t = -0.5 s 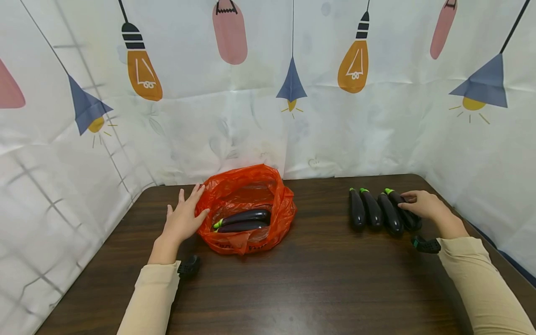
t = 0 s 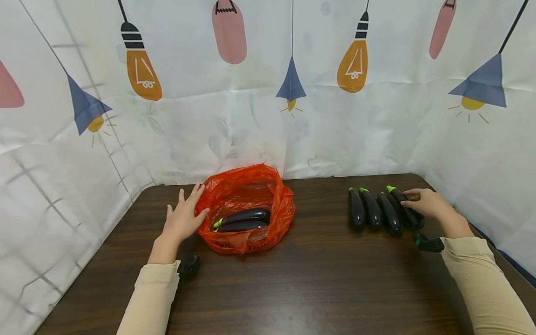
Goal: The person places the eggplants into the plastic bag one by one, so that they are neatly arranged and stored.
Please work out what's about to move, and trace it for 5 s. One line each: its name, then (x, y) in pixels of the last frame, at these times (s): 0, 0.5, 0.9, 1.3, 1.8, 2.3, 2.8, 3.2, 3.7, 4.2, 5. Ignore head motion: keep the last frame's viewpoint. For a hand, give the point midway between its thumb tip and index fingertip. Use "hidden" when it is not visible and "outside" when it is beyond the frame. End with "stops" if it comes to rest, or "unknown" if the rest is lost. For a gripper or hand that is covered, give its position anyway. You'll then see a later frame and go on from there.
dark purple eggplant with green stem: (406, 207) (409, 205) (403, 202) (394, 200) (381, 199) (368, 198) (354, 195) (341, 197) (327, 199) (314, 199) (281, 199)
right hand: (401, 199) (402, 196) (395, 193) (385, 193) (370, 192) (357, 193) (345, 194) (333, 195) (318, 197) (304, 200) (275, 199)

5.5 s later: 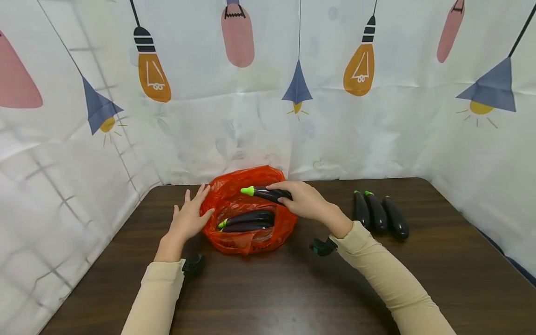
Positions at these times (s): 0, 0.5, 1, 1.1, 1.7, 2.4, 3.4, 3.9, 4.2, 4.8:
dark purple eggplant with green stem: (271, 195) (259, 195) (248, 197) (245, 199) (242, 199) (242, 203) (244, 208) stops
right hand: (264, 195) (252, 195) (241, 198) (238, 199) (236, 199) (235, 202) (234, 207) stops

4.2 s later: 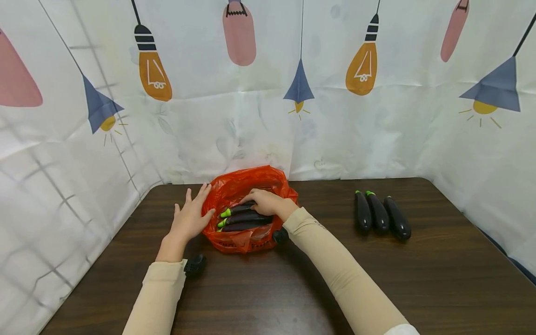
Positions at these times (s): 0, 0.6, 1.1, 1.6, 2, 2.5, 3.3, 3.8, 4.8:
right hand: (236, 207) (237, 207) (237, 207) (241, 206) (242, 206) (250, 209) (270, 211) (288, 209) (339, 202)

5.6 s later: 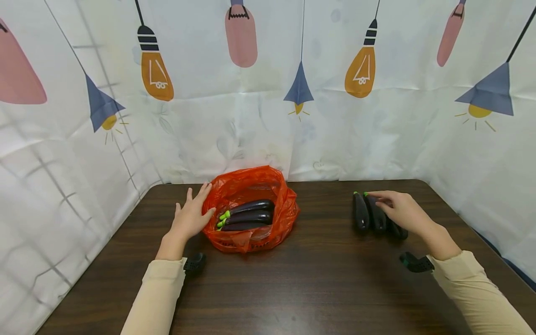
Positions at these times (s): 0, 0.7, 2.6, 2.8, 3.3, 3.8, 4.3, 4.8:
dark purple eggplant with short green stem: (397, 225) (397, 225) (394, 218) (395, 218) (399, 214) (396, 209) (385, 205) (369, 204)
right hand: (368, 201) (387, 203) (387, 209) (388, 210) (391, 208) (388, 202) (375, 199) (360, 198)

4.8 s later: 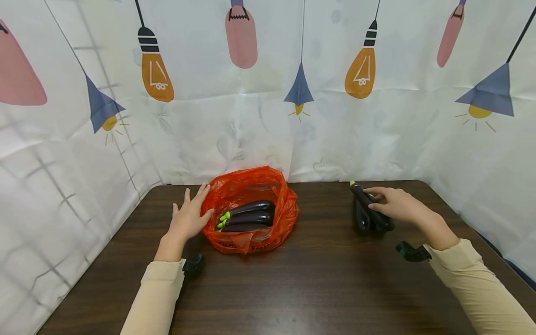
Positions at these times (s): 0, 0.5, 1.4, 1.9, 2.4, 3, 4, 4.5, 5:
dark purple eggplant with short green stem: (370, 205) (349, 203) (314, 195) (299, 189) (288, 185) (269, 184) (244, 195) stops
right hand: (360, 199) (339, 199) (306, 194) (293, 189) (281, 185) (262, 185) (240, 191) stops

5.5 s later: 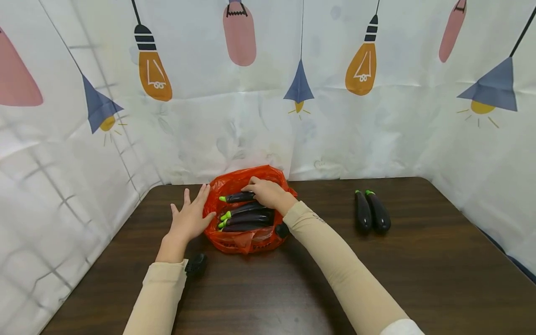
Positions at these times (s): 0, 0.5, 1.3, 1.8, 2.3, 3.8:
right hand: (238, 196) (238, 199) (240, 200) (241, 200) (247, 195) (279, 204)

